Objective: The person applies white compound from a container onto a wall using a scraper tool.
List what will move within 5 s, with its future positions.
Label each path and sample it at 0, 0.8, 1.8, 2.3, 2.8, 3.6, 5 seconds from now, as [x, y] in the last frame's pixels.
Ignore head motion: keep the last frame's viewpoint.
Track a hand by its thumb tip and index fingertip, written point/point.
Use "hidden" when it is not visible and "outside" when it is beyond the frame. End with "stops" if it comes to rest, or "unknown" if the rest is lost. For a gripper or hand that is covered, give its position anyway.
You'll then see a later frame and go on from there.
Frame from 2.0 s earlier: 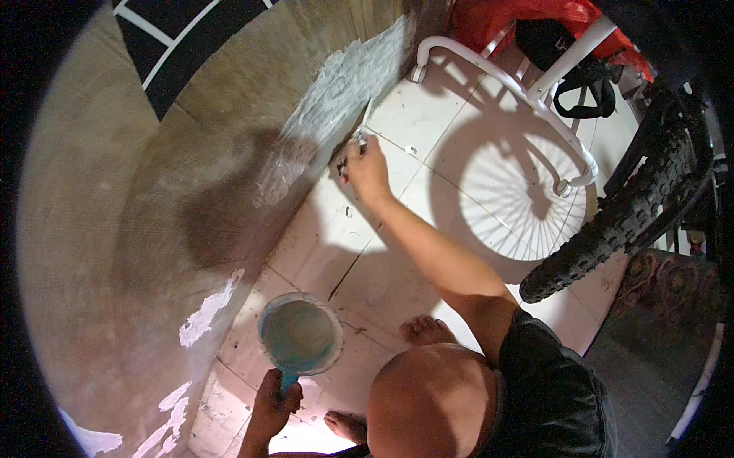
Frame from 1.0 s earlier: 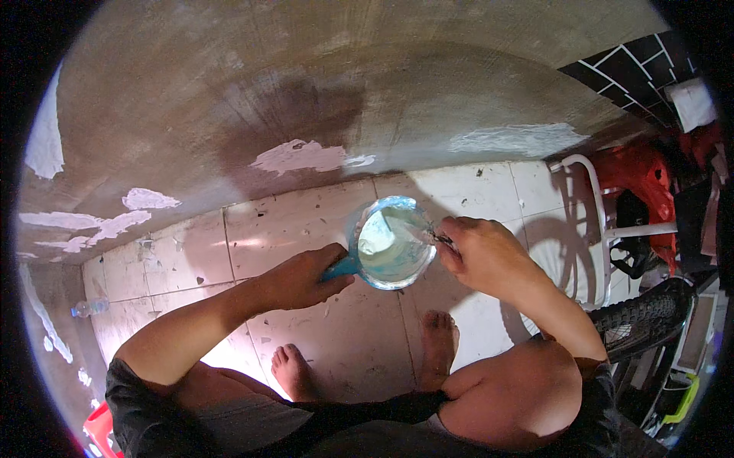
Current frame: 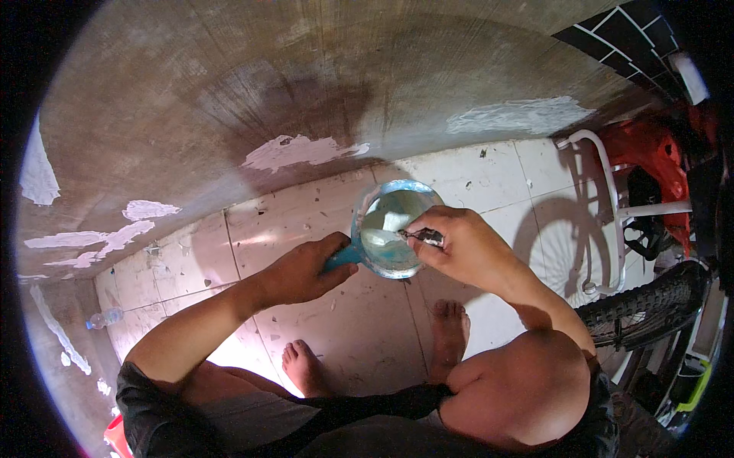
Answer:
blue plastic scoop of compound: [395, 229] [394, 218] [355, 228] [360, 241] [373, 236] [358, 230] [359, 233]
metal scraper with dark handle: [408, 234] [427, 216] [566, 172] [578, 160] [569, 147] [559, 134] [560, 145]
left hand: [354, 270]/[347, 251] [352, 262]/[345, 246] [318, 266]/[311, 258] [313, 290]/[303, 277] [331, 284]/[324, 285] [325, 271]/[316, 264] [327, 267]/[317, 260]
right hand: [416, 245]/[414, 230] [456, 210]/[450, 211] [576, 204]/[567, 201] [582, 168]/[571, 163] [567, 152]/[565, 151] [549, 131]/[557, 135] [553, 150]/[557, 148]

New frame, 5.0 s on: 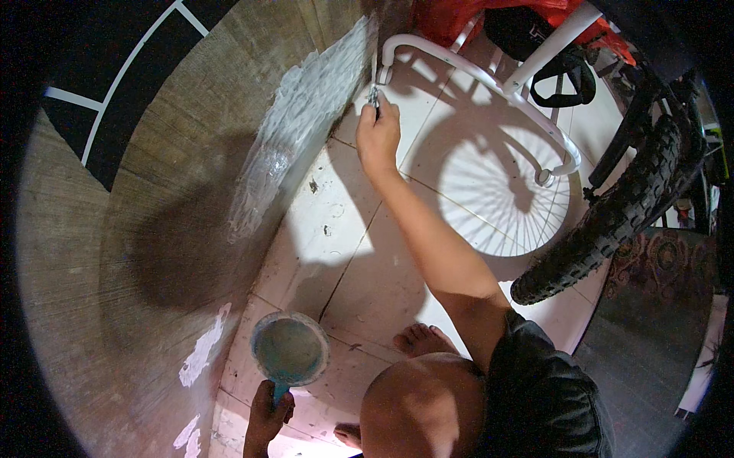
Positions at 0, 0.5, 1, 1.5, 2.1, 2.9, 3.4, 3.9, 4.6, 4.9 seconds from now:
metal scraper with dark handle: [374, 89] [368, 86] [376, 68] [373, 69] [374, 86] [354, 100] [376, 76] [372, 99] [368, 101] [333, 144]
right hand: [369, 107]/[376, 95] [362, 106]/[372, 95] [368, 76]/[377, 76] [364, 84]/[378, 74] [365, 102]/[376, 92] [343, 121]/[358, 104] [368, 95]/[381, 81] [361, 121]/[375, 101] [356, 123]/[371, 106] [327, 170]/[340, 144]

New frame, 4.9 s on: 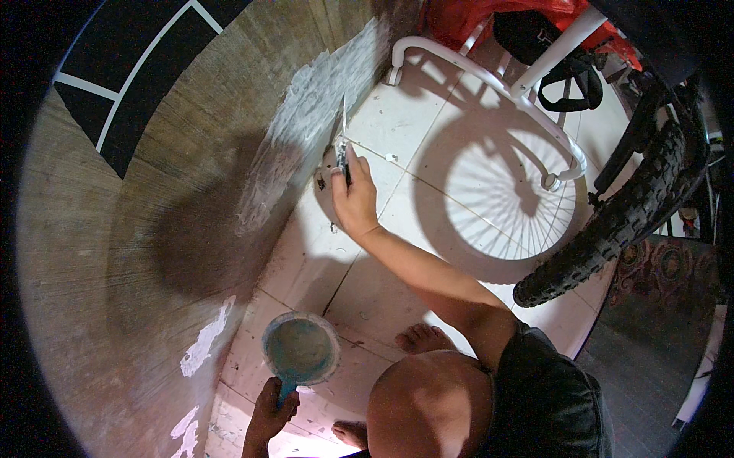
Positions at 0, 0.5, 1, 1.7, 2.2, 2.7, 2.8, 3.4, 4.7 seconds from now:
metal scraper with dark handle: [343, 142] [362, 114] [381, 94] [365, 95] [384, 89] [357, 114] [343, 133] [348, 130] [319, 243]
right hand: [336, 168]/[350, 143] [356, 130]/[367, 114] [376, 105]/[384, 95] [355, 105]/[368, 96] [373, 99]/[379, 94] [347, 131]/[362, 115] [332, 152]/[349, 132] [332, 151]/[348, 137] [328, 250]/[327, 248]

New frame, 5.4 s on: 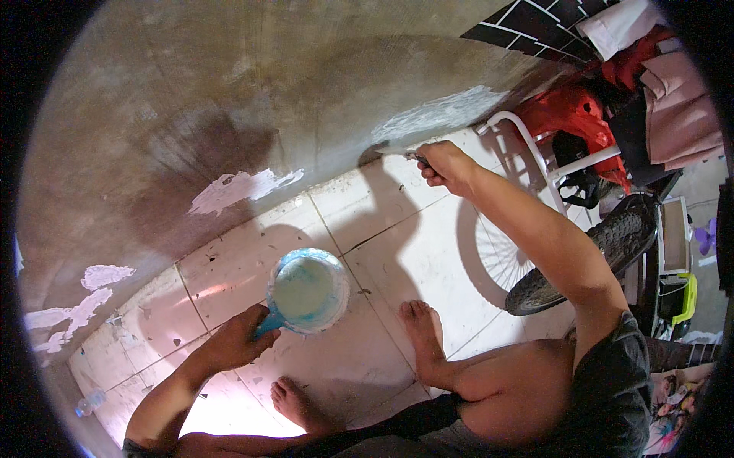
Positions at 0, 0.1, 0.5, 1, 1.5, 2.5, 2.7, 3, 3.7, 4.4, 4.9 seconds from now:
metal scraper with dark handle: [407, 155] [406, 151] [426, 113] [417, 144] [454, 104] [434, 130] [444, 112] [475, 101] [482, 103] [505, 86] [482, 87]
right hand: [417, 152]/[419, 159] [415, 143]/[417, 150] [441, 100]/[440, 107] [426, 132]/[431, 140] [470, 92]/[456, 100] [444, 116]/[432, 124] [456, 97]/[442, 104] [486, 86]/[466, 95] [493, 85]/[477, 98] [522, 69]/[502, 79] [494, 71]/[476, 83]

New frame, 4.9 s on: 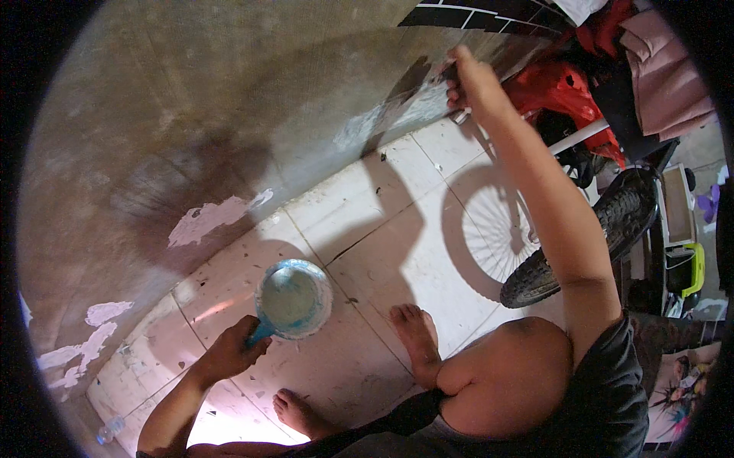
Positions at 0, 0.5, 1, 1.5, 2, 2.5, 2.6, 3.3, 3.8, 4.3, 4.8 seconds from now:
metal scraper with dark handle: [444, 73] [465, 98] [480, 56] [464, 63] [454, 74] [387, 143] [386, 148] [377, 179] [371, 203] [357, 208] [347, 204]
right hand: [454, 54]/[437, 70] [475, 76]/[462, 94] [496, 36]/[476, 50] [473, 43]/[460, 63] [456, 53]/[449, 71] [380, 146]/[391, 150] [379, 165]/[394, 173] [384, 189]/[406, 199] [390, 198]/[408, 194] [386, 208]/[385, 191] [366, 200]/[374, 190]

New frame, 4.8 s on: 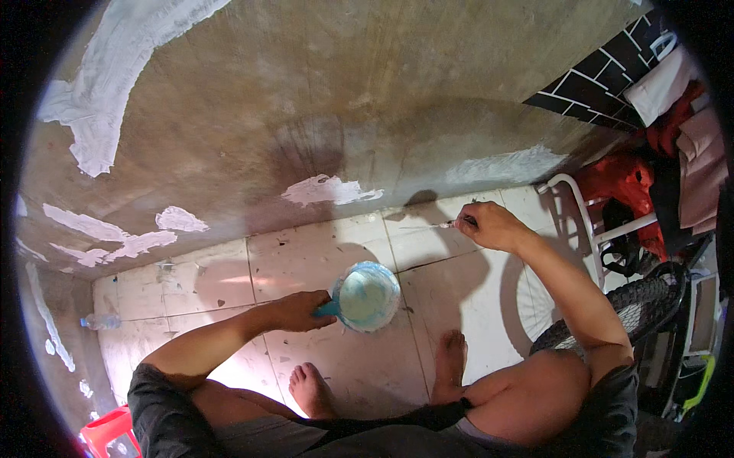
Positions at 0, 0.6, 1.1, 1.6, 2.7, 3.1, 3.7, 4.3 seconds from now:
blue plastic scoop of compound: [366, 297] [370, 270] [375, 269] [376, 270] [371, 258] [358, 263] [353, 268] [356, 270]
metal scraper with dark handle: [442, 226] [404, 261] [388, 258] [380, 259] [407, 254] [453, 213] [470, 195] [474, 166]
left hand: [334, 320]/[327, 308] [340, 300]/[330, 290] [345, 299]/[338, 286] [344, 301]/[339, 286] [341, 291]/[333, 283] [332, 295]/[324, 287] [325, 300]/[319, 290] [328, 301]/[320, 292]
right hand: [458, 227]/[465, 222] [434, 266]/[428, 253] [413, 272]/[403, 263] [405, 273]/[394, 266] [432, 256]/[425, 246] [483, 222]/[476, 213] [481, 198]/[482, 195] [486, 165]/[487, 163]

